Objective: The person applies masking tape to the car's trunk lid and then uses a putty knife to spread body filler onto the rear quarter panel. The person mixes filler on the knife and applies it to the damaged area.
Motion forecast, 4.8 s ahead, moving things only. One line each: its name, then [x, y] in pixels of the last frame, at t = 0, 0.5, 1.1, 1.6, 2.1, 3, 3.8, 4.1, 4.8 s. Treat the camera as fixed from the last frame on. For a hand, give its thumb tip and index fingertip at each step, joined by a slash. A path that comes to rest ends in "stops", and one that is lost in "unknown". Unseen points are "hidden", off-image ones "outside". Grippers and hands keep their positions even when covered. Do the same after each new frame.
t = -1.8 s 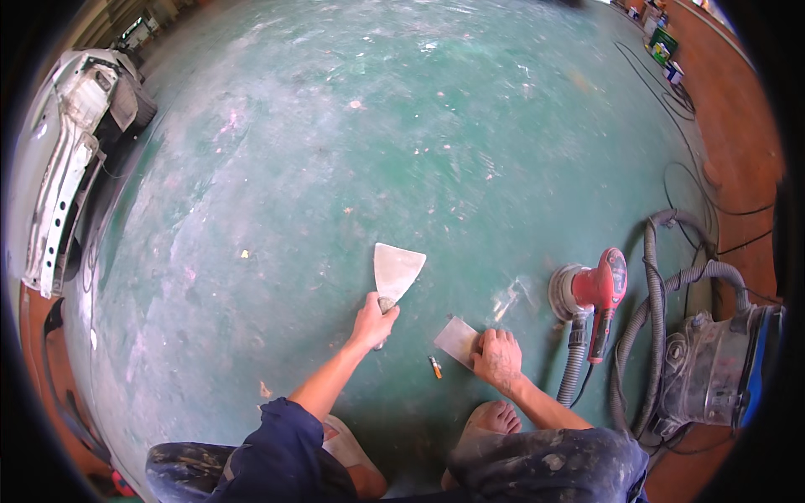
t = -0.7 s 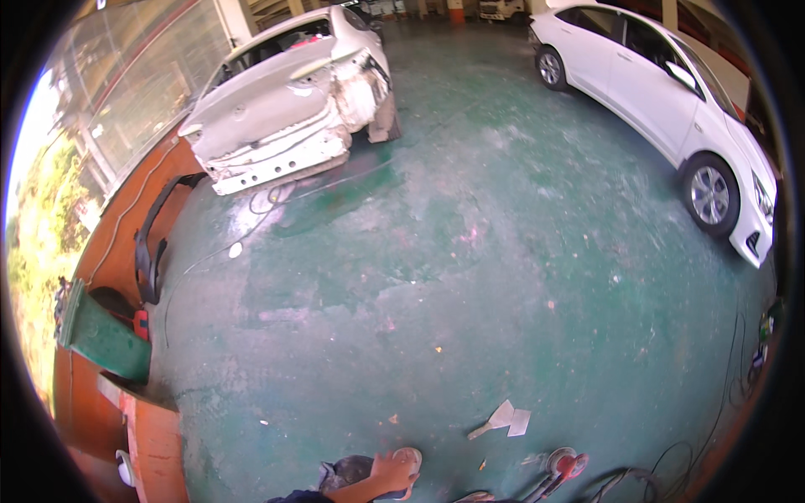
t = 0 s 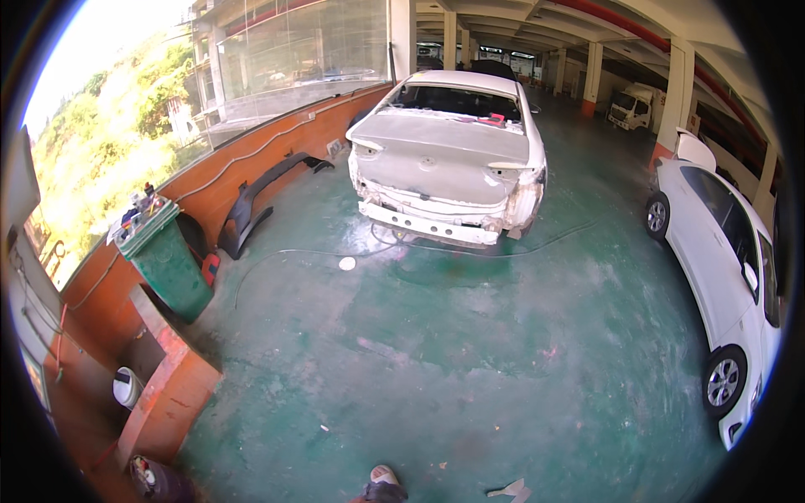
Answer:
roll of yellow masking tape: hidden hidden [413, 320] [314, 219] [313, 202] hidden [344, 182] [341, 172] [350, 173]
left hand: [385, 466]/[370, 451] [336, 405]/[327, 397] [313, 326]/[303, 333] [320, 216]/[319, 218] [316, 204]/[314, 203] [351, 203]/[353, 201] [340, 181]/[343, 182] [335, 170]/[340, 171] [347, 176]/[349, 170]
right hand: [479, 472]/[481, 466] [387, 406]/[387, 399] [410, 318]/[408, 317] [348, 217]/[354, 218] [375, 199]/[388, 191] [350, 141]/[350, 130] [338, 142]/[337, 130] [341, 173]/[344, 170] [352, 176]/[352, 173]

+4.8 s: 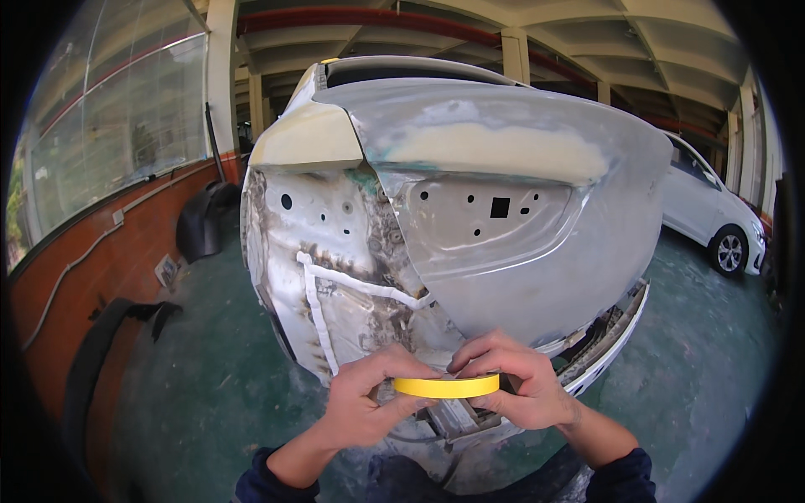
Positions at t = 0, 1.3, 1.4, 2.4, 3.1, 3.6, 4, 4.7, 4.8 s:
roll of yellow masking tape: [447, 385] [495, 370] [494, 371] [504, 376] [665, 197] [671, 181] [667, 179] [660, 183] [659, 182]
left hand: [427, 410]/[425, 374] [456, 396]/[451, 363] [451, 397]/[448, 367] [468, 392]/[456, 375] [333, 178]/[322, 184] [359, 159]/[342, 164] [360, 152]/[346, 151] [362, 154]/[338, 156] [359, 152]/[324, 150]
right hand: [473, 394]/[464, 379] [468, 412]/[478, 388] [469, 414]/[477, 388] [479, 418]/[491, 392] [653, 216]/[655, 180] [658, 191]/[659, 162] [658, 187]/[658, 158] [651, 187]/[652, 159] [649, 187]/[651, 160]

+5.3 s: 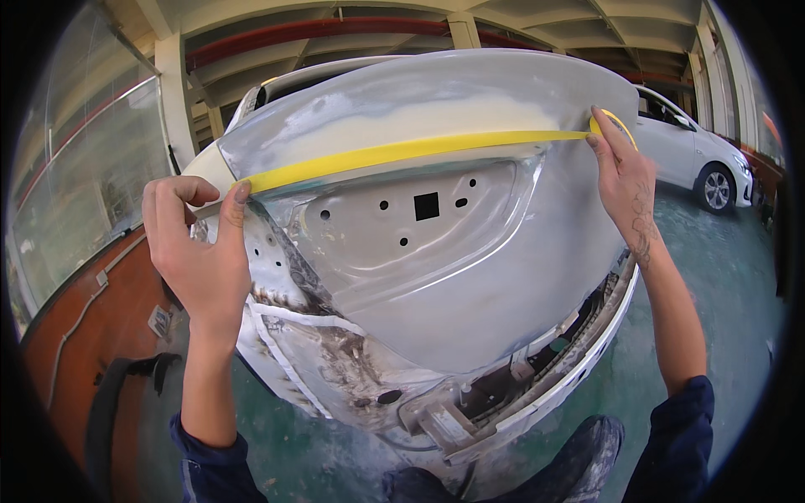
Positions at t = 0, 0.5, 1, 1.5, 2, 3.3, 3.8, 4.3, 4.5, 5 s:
roll of yellow masking tape: [613, 136] [611, 140] [608, 145] [609, 147] [607, 147] [602, 158] [593, 273] [563, 325] [563, 319] [584, 346]
left hand: [241, 186]/[207, 201] [234, 196]/[228, 192] [318, 255]/[273, 182] [401, 265]/[351, 171] [478, 242]/[483, 151] [542, 217]/[556, 148] [558, 207]/[561, 144] [431, 245]/[429, 158] [384, 249]/[378, 167] [282, 266]/[259, 198]
right hand: [595, 136]/[595, 110] [592, 137]/[592, 114] [577, 140]/[587, 115] [575, 143]/[588, 116] [570, 145]/[586, 117] [565, 154]/[566, 148] [553, 306]/[565, 299] [532, 353]/[540, 349] [534, 346]/[541, 340] [565, 364]/[570, 357]

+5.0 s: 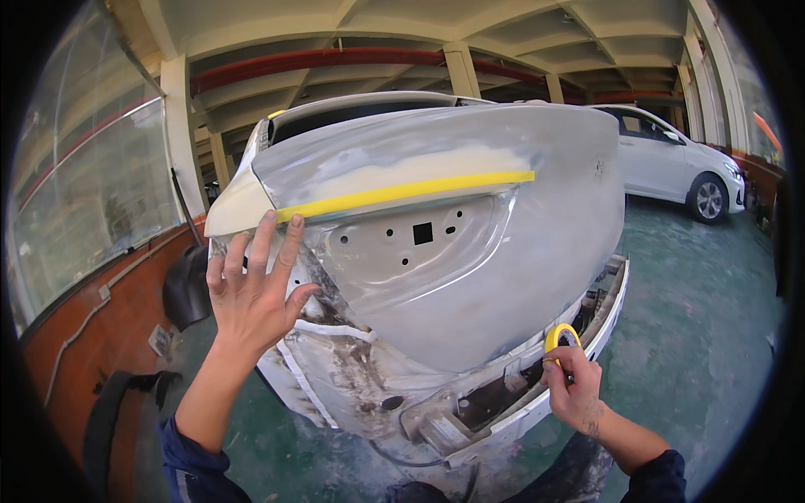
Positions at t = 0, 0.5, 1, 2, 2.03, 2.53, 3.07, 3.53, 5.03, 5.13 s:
roll of yellow masking tape: [563, 348] [564, 393] [645, 311] [705, 201] [704, 198] [635, 166] [620, 162] [617, 144] [616, 134] [614, 136]
left hand: [304, 282]/[289, 226] [501, 421]/[497, 390] [683, 445]/[669, 454] [684, 191]/[682, 193] [682, 189]/[680, 190] [632, 161]/[632, 155] [611, 157]/[614, 156] [608, 155]/[612, 154] stops
right hand: [548, 365]/[551, 358] [556, 420]/[547, 395] [687, 422]/[673, 401] [710, 206]/[696, 199] [707, 206]/[694, 198] [642, 179]/[631, 166] [616, 169]/[616, 157] [612, 146]/[612, 136] [615, 135]/[614, 127] [612, 136]/[611, 129]

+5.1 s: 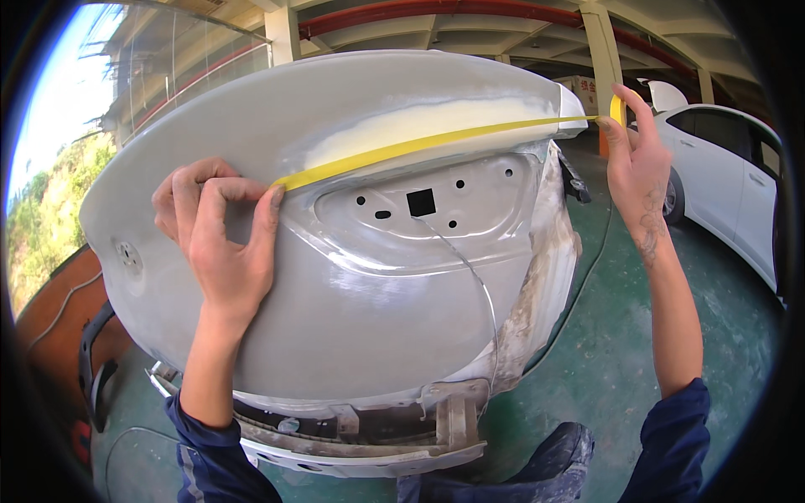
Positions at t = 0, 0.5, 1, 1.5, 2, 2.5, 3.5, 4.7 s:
roll of yellow masking tape: [620, 116] [609, 129] [609, 130] [630, 123] [610, 129] [668, 160] [623, 117] [618, 126]
left hand: [272, 194]/[256, 199] [261, 184]/[200, 136] [255, 181]/[200, 129] [261, 186]/[207, 135] [258, 187]/[205, 136] [299, 203]/[261, 154] [285, 186]/[267, 193] [302, 174]/[206, 71]
right hand: [603, 115]/[615, 91] [582, 123]/[597, 101] [580, 118]/[593, 98] [609, 117]/[624, 93] [590, 119]/[604, 99] [653, 159]/[658, 138] [609, 127]/[610, 109] [602, 121]/[605, 103]

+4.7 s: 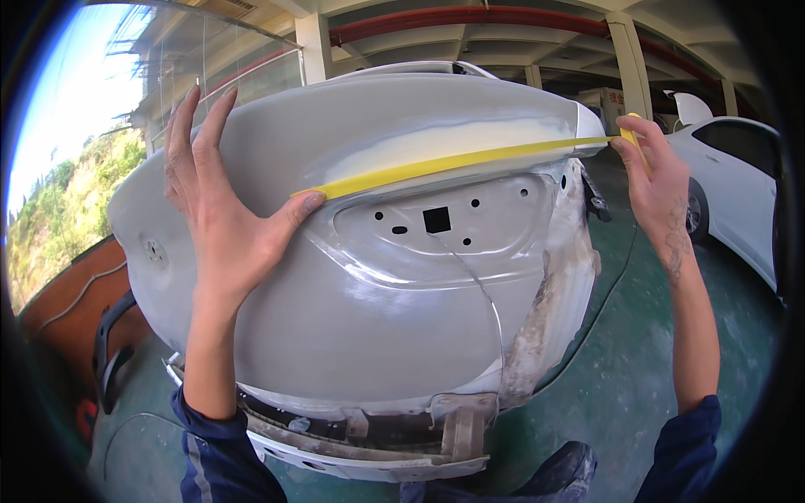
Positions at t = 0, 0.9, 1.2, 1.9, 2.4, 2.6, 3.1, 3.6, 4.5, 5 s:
roll of yellow masking tape: [636, 145] [632, 145] [616, 156] [610, 150] [613, 150] [609, 149] [618, 151] [623, 139] [546, 424] hidden
left hand: [324, 188]/[232, 91] [380, 175]/[310, 45] [384, 174]/[322, 48] [459, 153]/[439, 54] [484, 154]/[462, 66] [491, 151]/[466, 67] [545, 138]/[531, 75] [562, 140]/[537, 85] [514, 144]/[476, 60] [311, 191]/[226, 98]
right hand: [620, 139]/[624, 121] [607, 143]/[616, 129] [596, 146]/[605, 136] [586, 141]/[599, 135] [592, 141]/[602, 135] [588, 139]/[600, 138] [586, 139]/[601, 135] [593, 142]/[597, 139] [544, 431]/[544, 433] [573, 451]/[572, 449]

